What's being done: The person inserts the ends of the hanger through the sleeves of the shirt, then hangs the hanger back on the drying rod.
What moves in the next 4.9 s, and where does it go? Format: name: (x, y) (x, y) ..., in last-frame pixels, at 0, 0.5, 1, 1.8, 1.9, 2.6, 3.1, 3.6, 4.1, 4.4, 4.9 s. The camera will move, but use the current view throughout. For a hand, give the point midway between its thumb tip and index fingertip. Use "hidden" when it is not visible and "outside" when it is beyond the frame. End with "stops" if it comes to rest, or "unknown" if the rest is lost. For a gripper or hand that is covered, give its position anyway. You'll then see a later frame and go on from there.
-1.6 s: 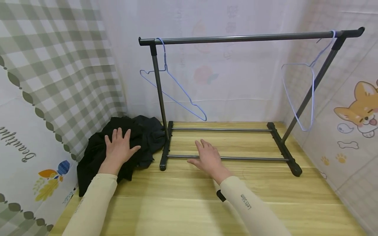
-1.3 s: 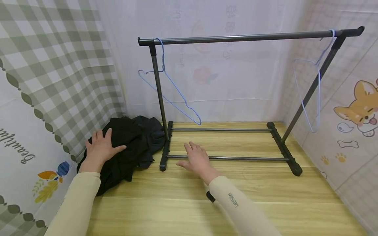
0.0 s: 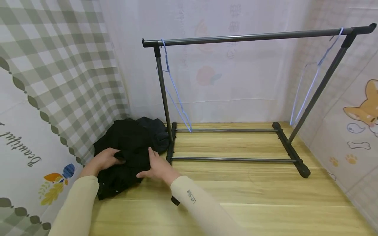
black button-up shirt: (127, 159) (144, 166) (192, 162) (219, 160) stops
left hand: (129, 160) (165, 145) (201, 138) (215, 140) (212, 141) (198, 159) (195, 142) (200, 148) (193, 147) stops
right hand: (146, 161) (162, 149) (216, 142) (234, 138) (232, 134) (232, 142) (238, 140) (241, 147) (255, 134) (273, 120) (342, 77)

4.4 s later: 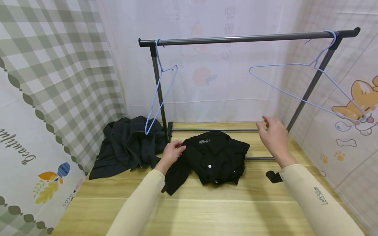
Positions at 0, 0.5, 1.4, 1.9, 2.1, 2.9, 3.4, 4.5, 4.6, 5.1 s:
light blue wire hanger: (311, 81) (311, 81) (307, 73) (290, 85) (273, 100) (238, 137) (221, 142) (209, 143) (210, 143) (220, 141)
left hand: (189, 146) (189, 146) (191, 146) (191, 145) (191, 145) (192, 141) (197, 145) (207, 142) (207, 141) (192, 152)
right hand: (265, 119) (328, 78) (328, 74) (312, 88) (298, 100) (260, 131) (238, 133) (209, 137) (206, 140) (222, 139)

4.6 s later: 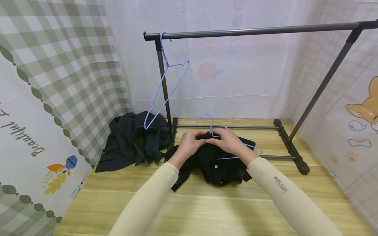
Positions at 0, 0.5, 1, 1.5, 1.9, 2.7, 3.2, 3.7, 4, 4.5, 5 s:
black button-up shirt: (213, 159) (211, 156) (211, 154) (209, 150) (207, 152) (206, 150) (204, 151) (201, 147) stops
light blue wire hanger: (215, 140) (225, 138) (239, 135) (243, 134) (241, 136) (243, 135) (242, 135) (239, 137) stops
left hand: (212, 138) (197, 148) (182, 141) (177, 147) (164, 144) (155, 150) (146, 142) (140, 127) (139, 141) (138, 162) (131, 139)
right hand: (211, 137) (227, 136) (242, 133) (247, 132) (243, 132) (244, 130) (243, 132) (240, 133) stops

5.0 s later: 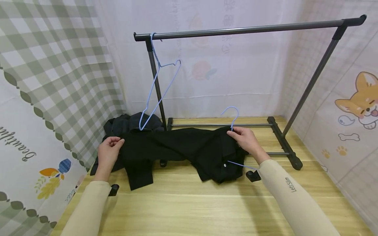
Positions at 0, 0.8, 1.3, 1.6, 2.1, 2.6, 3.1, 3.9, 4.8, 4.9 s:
light blue wire hanger: (231, 136) (230, 136) (230, 136) (230, 137) (222, 136) (214, 133) (211, 132) (193, 131) (194, 128) (194, 128)
left hand: (125, 141) (131, 166) (128, 171) (109, 164) (153, 143) (198, 138) (195, 136) (175, 133) (177, 131) (178, 131)
right hand: (232, 133) (231, 132) (231, 132) (231, 132) (223, 132) (214, 127) (213, 126) (235, 136) (216, 141) (217, 142)

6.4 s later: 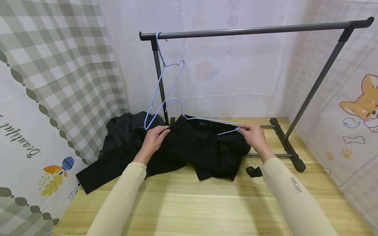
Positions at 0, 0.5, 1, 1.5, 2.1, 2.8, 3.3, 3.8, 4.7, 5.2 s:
black button-up shirt: (198, 148) (198, 148) (198, 149) (201, 148) (201, 147) (200, 144) (202, 140) (202, 141) (204, 148) (204, 150)
light blue wire hanger: (188, 123) (192, 124) (194, 124) (205, 123) (209, 121) (192, 112) (183, 105) (188, 109) (199, 117) (198, 120)
left hand: (173, 130) (178, 131) (179, 132) (182, 131) (184, 124) (173, 120) (168, 118) (172, 122) (181, 125) (180, 126)
right hand: (242, 129) (229, 127) (225, 125) (226, 126) (228, 125) (248, 131) (254, 132) (246, 118) (243, 122) (241, 131)

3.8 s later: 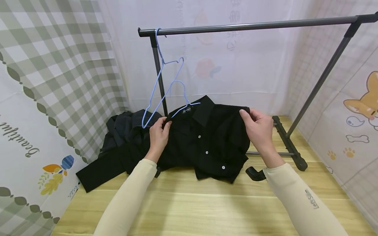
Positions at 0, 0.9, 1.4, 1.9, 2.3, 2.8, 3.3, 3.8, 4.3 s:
black button-up shirt: (202, 140) (205, 147) (205, 149) (207, 149) (207, 148) (211, 147) (220, 141) (224, 137) (230, 133)
light blue wire hanger: (188, 108) (200, 115) (199, 119) (206, 116) (207, 118) (218, 112) (237, 105) (251, 97) (261, 95)
left hand: (172, 120) (181, 123) (181, 125) (182, 124) (180, 125) (174, 124) (171, 136) (163, 138) (162, 138)
right hand: (247, 117) (245, 120) (242, 129) (249, 130) (248, 134) (260, 129) (273, 132) (283, 127) (285, 127)

